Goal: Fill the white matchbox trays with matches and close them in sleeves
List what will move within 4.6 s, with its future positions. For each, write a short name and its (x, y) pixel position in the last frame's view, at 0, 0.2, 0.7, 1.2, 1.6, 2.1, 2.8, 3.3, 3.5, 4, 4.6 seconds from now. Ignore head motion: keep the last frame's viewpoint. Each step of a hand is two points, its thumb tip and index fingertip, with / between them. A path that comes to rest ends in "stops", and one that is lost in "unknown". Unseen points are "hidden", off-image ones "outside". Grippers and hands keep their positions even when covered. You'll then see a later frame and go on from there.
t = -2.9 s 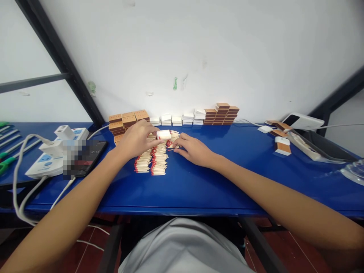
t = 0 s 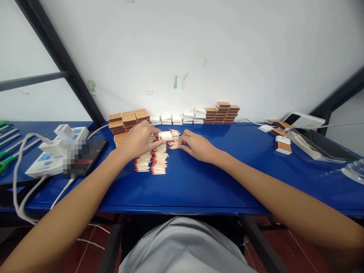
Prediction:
white matchbox tray: (165, 136) (166, 136) (167, 137) (167, 138) (174, 144) (164, 133) (166, 137) (167, 138) (168, 139) (168, 137) (166, 135)
small bunch of red-tipped matches: hidden hidden hidden hidden hidden hidden (175, 150) (175, 150) (176, 146) (176, 141) hidden
left hand: (165, 141)/(161, 137) (165, 142)/(160, 137) (166, 143)/(161, 137) (166, 144)/(161, 139) (174, 152)/(170, 146) (165, 139)/(159, 135) (166, 142)/(161, 138) (166, 143)/(162, 138) (168, 145)/(163, 140) (168, 143)/(163, 140) (165, 141)/(160, 135)

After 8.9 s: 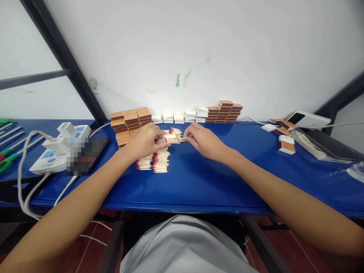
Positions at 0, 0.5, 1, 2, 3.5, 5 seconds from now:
white matchbox tray: (170, 138) (168, 135) (166, 135) (169, 138) (166, 135) (166, 132)
red-tipped match: hidden (182, 139) (182, 144) (184, 149) hidden hidden
left hand: (170, 144)/(164, 140) (169, 140)/(161, 138) (167, 140)/(161, 137) (169, 143)/(163, 139) (168, 140)/(162, 136) (166, 136)/(161, 134)
right hand: (184, 139)/(184, 140) (186, 138)/(186, 138) (187, 143)/(189, 145) (185, 146)/(188, 149) (179, 145)/(179, 145) (177, 146)/(174, 144)

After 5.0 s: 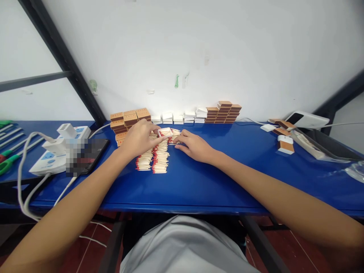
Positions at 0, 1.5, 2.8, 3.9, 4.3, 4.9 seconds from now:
white matchbox tray: (166, 132) (167, 135) (165, 134) (169, 138) (169, 138) (176, 143)
small bunch of red-tipped matches: hidden hidden (176, 145) (187, 148) (187, 148) (177, 143)
left hand: (166, 137)/(160, 134) (168, 141)/(163, 138) (165, 138)/(161, 135) (168, 144)/(161, 142) (168, 144)/(161, 142) (176, 149)/(171, 145)
right hand: (176, 146)/(174, 145) (182, 140)/(182, 141) (181, 143)/(181, 144) (194, 146)/(195, 148) (192, 145)/(192, 148) (183, 140)/(182, 142)

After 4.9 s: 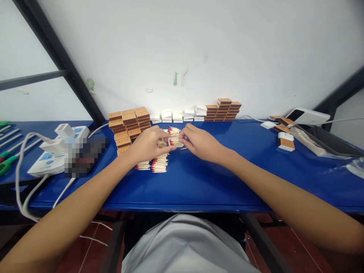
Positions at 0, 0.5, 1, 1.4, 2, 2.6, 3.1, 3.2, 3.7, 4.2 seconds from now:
white matchbox tray: (175, 142) (164, 131) (165, 132) (166, 132) (167, 135) (174, 140) (175, 140) (175, 140) (176, 144) (177, 145)
left hand: (176, 148)/(170, 144) (167, 136)/(159, 135) (167, 136)/(160, 135) (167, 137)/(161, 135) (168, 140)/(162, 138) (177, 147)/(171, 143) (177, 146)/(171, 142) (177, 147)/(170, 145) (178, 150)/(172, 146) (179, 152)/(171, 148)
right hand: (183, 139)/(181, 141) (183, 145)/(185, 148) (180, 142)/(180, 144) (178, 145)/(178, 146) (181, 139)/(182, 141) (179, 138)/(179, 140) (182, 140)/(185, 141) (182, 140)/(184, 141) (180, 143)/(181, 144) (180, 144)/(181, 146)

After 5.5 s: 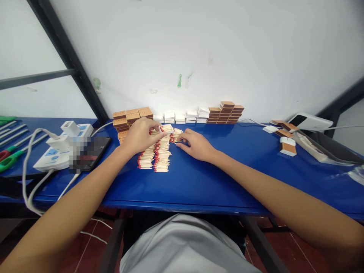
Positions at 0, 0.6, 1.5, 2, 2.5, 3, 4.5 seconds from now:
white matchbox tray: (167, 128) (169, 132) (170, 135) (171, 135) (174, 139) (178, 142) (169, 132)
left hand: (169, 133)/(162, 132) (170, 137)/(164, 135) (170, 139)/(166, 137) (171, 141)/(166, 137) (173, 144)/(169, 139) (180, 149)/(170, 147) (172, 136)/(165, 134)
right hand: (179, 144)/(179, 144) (189, 146)/(190, 147) (189, 145)/(191, 147) (188, 145)/(190, 147) (189, 140)/(190, 143) (183, 144)/(184, 145) (182, 144)/(183, 145)

